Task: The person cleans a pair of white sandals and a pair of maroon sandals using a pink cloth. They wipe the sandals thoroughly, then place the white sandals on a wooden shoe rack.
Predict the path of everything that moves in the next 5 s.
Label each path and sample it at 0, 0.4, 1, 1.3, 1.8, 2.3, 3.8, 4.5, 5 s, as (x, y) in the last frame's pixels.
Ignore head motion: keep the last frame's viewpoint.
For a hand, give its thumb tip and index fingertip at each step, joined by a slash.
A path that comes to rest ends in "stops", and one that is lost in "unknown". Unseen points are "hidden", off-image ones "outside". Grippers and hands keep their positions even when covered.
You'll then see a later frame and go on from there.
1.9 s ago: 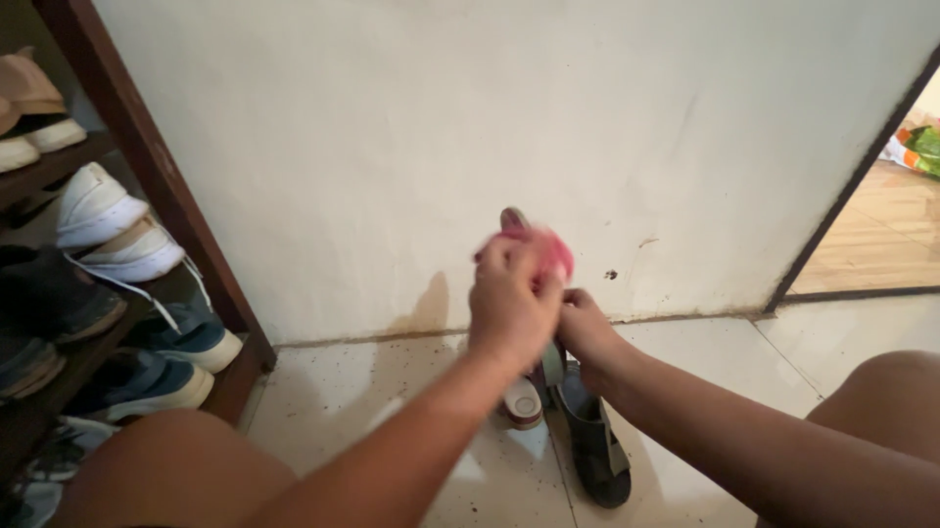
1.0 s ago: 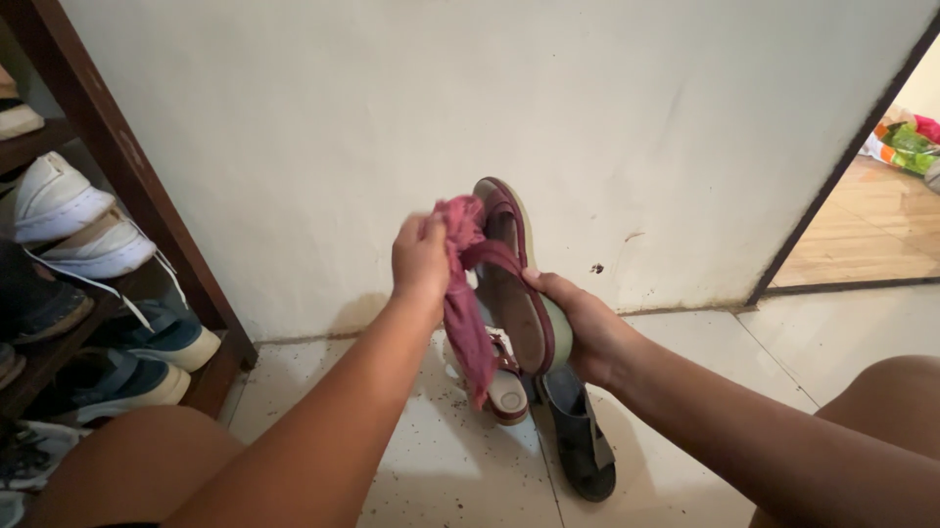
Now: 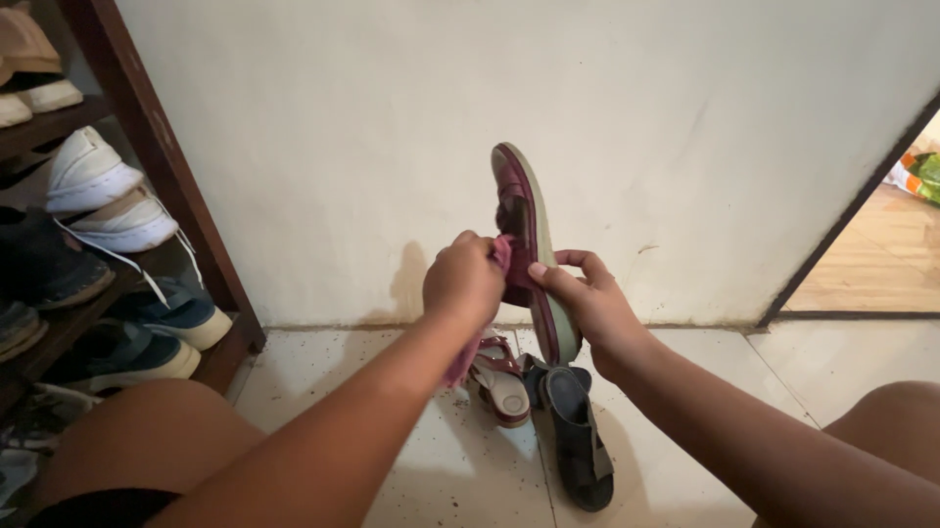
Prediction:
pink cloth: (499, 257) (450, 275) (607, 273) (568, 225) (506, 210) (602, 248) (493, 361) (542, 351) (472, 148)
maroon strappy sandal: (530, 252) (537, 234) (578, 216) (551, 201) (522, 219) (593, 199) (514, 236) (573, 252) (521, 298)
left hand: (497, 255)/(500, 254) (445, 218)/(465, 216) (586, 263)/(596, 243) (584, 241)/(563, 219) (549, 211)/(536, 217) (610, 292)/(611, 256) (547, 225)/(525, 266) (535, 246)/(533, 243) (446, 115)/(444, 103)
right hand: (544, 265)/(554, 263) (573, 232)/(527, 240) (603, 224)/(563, 224) (580, 232)/(533, 239) (549, 240)/(503, 253) (625, 209)/(582, 223) (544, 252)/(517, 264) (594, 246)/(553, 253) (556, 290)/(509, 309)

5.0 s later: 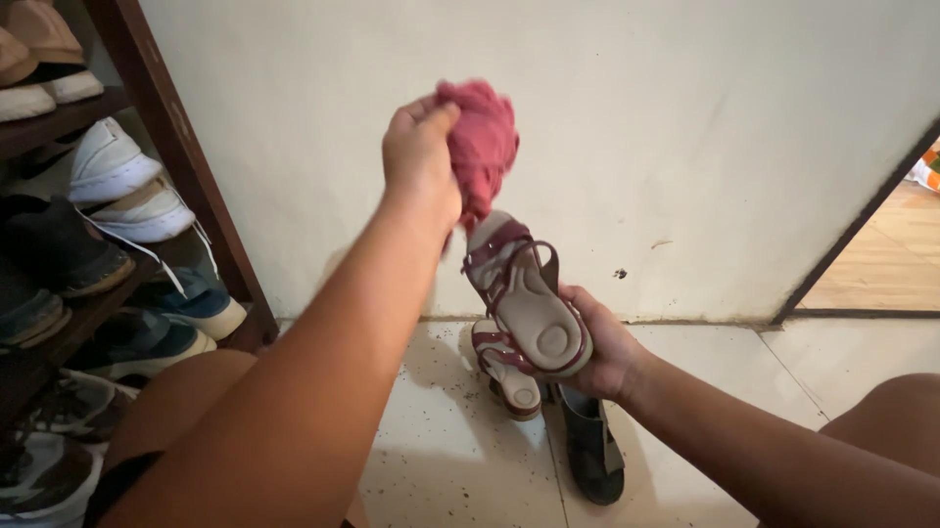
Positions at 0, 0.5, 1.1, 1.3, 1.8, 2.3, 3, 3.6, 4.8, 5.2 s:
pink cloth: (477, 144) (469, 216) (459, 222) (445, 279) (422, 218) (535, 223) (462, 206) (454, 194) (496, 202) (546, 239)
maroon strappy sandal: (526, 293) (518, 297) (515, 307) (513, 302) (500, 286) (531, 301) (524, 271) (530, 255) (541, 239) (558, 224)
left hand: (452, 111)/(450, 100) (474, 241)/(468, 194) (494, 214)/(465, 218) (451, 193)/(442, 204) (410, 162)/(393, 149) (513, 234)/(537, 240) (462, 201)/(462, 187) (448, 202)/(463, 187) (500, 227)/(513, 202) (536, 254)/(552, 236)
right hand: (560, 285)/(514, 304) (539, 278)/(498, 297) (539, 286)/(495, 310) (531, 280)/(492, 304) (519, 279)/(501, 289) (533, 277)/(529, 284) (553, 259)/(514, 278) (570, 254)/(519, 268) (579, 240)/(532, 246) (592, 236)/(539, 238)

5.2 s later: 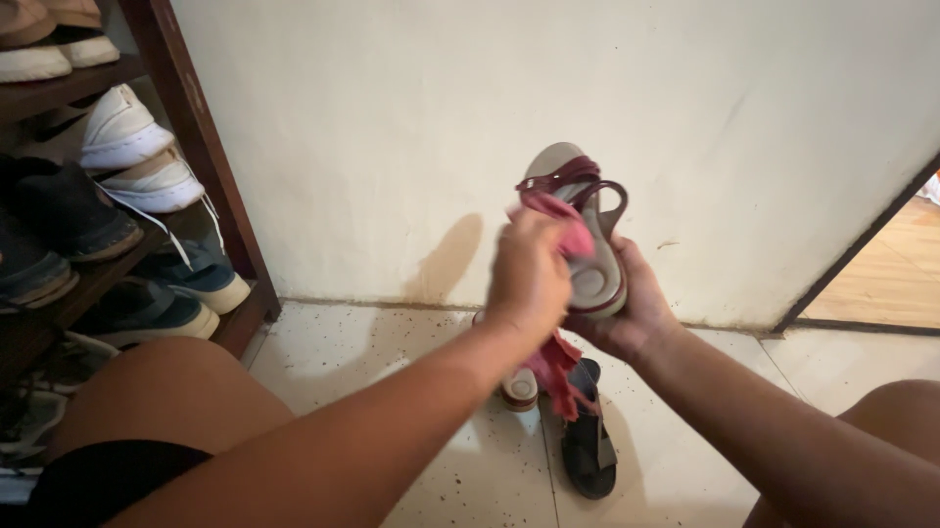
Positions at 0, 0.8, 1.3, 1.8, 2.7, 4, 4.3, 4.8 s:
pink cloth: (566, 235) (495, 164) (449, 313) (442, 350) (482, 259) (479, 318) (525, 267) (496, 244)
maroon strappy sandal: (577, 220) (539, 268) (535, 294) (529, 315) (567, 307) (587, 337) (525, 384) (525, 384)
left hand: (554, 249)/(572, 232) (496, 199)/(486, 143) (485, 228)/(474, 211) (460, 255)/(468, 245) (487, 176)/(474, 183) (525, 217)/(509, 234) (555, 277)/(520, 264) (462, 164)/(474, 166)
right hand: (611, 235)/(557, 233) (563, 252)/(517, 270) (564, 275)/(523, 296) (558, 260)/(544, 269) (623, 244)/(614, 259) (563, 247)/(574, 270) (529, 318)/(535, 295) (526, 355)/(529, 326)

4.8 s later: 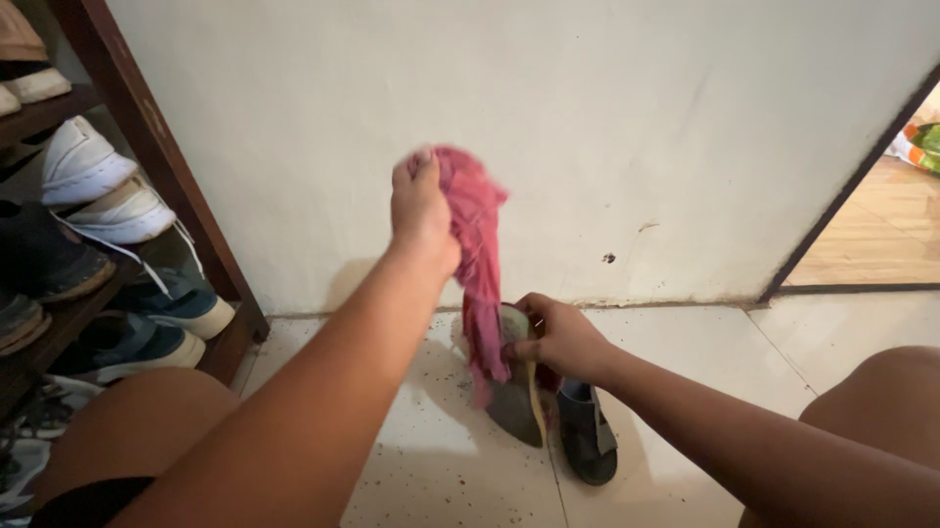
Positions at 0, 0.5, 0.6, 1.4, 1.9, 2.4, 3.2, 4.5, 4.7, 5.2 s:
pink cloth: (474, 242) (502, 338) (493, 313) (436, 315) (429, 298) (410, 302) (491, 335) (460, 326) (458, 319) (461, 346)
maroon strappy sandal: (514, 378) (535, 279) (528, 266) (508, 215) (522, 190) (492, 256) (546, 255) (527, 264) (523, 271) (503, 281)
left hand: (432, 165)/(446, 165) (514, 236)/(528, 230) (490, 227)/(506, 229) (422, 221)/(444, 230) (397, 188)/(447, 202) (429, 174)/(434, 188) (517, 208)/(522, 201) (484, 220)/(491, 214) (489, 261)/(506, 264) (482, 241)/(475, 241)
right hand: (513, 351)/(514, 321) (525, 288)/(531, 262) (523, 277)/(533, 252) (551, 218)/(561, 184) (611, 182)/(605, 167) (561, 248)/(586, 215) (542, 260)/(551, 245) (571, 215)/(567, 215) (568, 231)/(562, 223) (557, 256)/(558, 269)

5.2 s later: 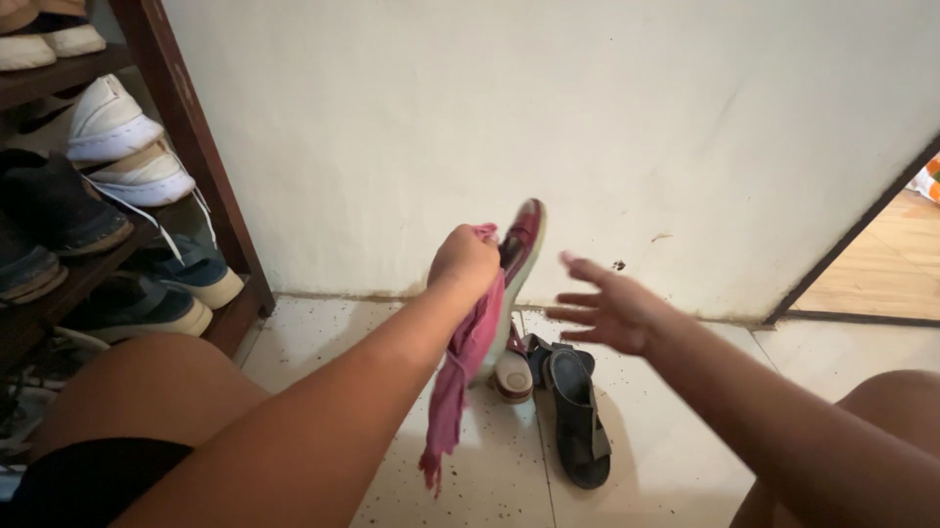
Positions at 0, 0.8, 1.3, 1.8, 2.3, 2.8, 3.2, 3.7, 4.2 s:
pink cloth: (466, 340) (512, 165) (541, 209) (529, 235) (487, 267) (451, 339) (436, 357) (427, 350) (445, 294)
maroon strappy sandal: (513, 279) (534, 342) (566, 265) (535, 282) (479, 305) (439, 370) (433, 386) (437, 392) (434, 417)
maroon strappy sandal: (510, 370) (510, 370) (510, 370) (510, 370) (510, 370) (491, 340) (489, 333) (493, 326) (494, 292)
left hand: (494, 236)/(487, 236) (468, 101)/(489, 109) (578, 264)/(570, 216) (528, 248)/(528, 238) (478, 267)/(477, 263) (445, 341)/(446, 329) (437, 358)/(431, 353) (418, 329)/(421, 347) (448, 234)/(436, 234)
right hand: (569, 257)/(568, 270) (558, 306)/(507, 330) (592, 238)/(539, 239) (558, 256)/(506, 274) (554, 314)/(537, 328) (528, 405)/(537, 422) (528, 397)/(520, 405) (532, 383)/(530, 393) (531, 349)/(529, 358)

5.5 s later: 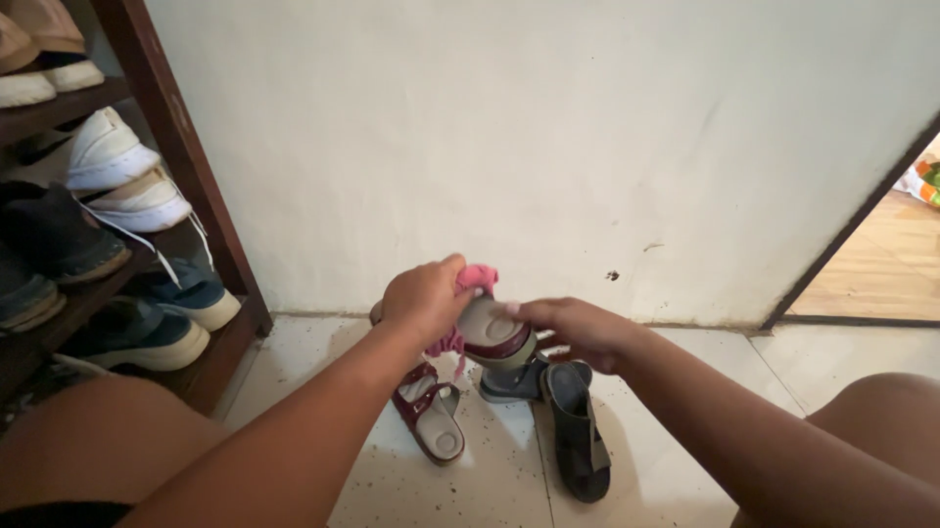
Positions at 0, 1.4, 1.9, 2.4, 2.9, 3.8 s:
pink cloth: (470, 282) (564, 253) (545, 229) (582, 262) (510, 218) (482, 216)
maroon strappy sandal: (482, 323) (539, 200) (508, 220) (550, 219) (525, 216) (502, 292)
left hand: (477, 288)/(465, 283) (586, 272)/(560, 228) (545, 209)/(547, 235) (586, 279)/(585, 244) (509, 214)/(511, 203) (493, 225)/(480, 226)
right hand: (516, 302)/(509, 318) (586, 225)/(536, 226) (557, 243)/(521, 248) (603, 233)/(560, 241) (595, 224)/(535, 235) (523, 274)/(514, 277)

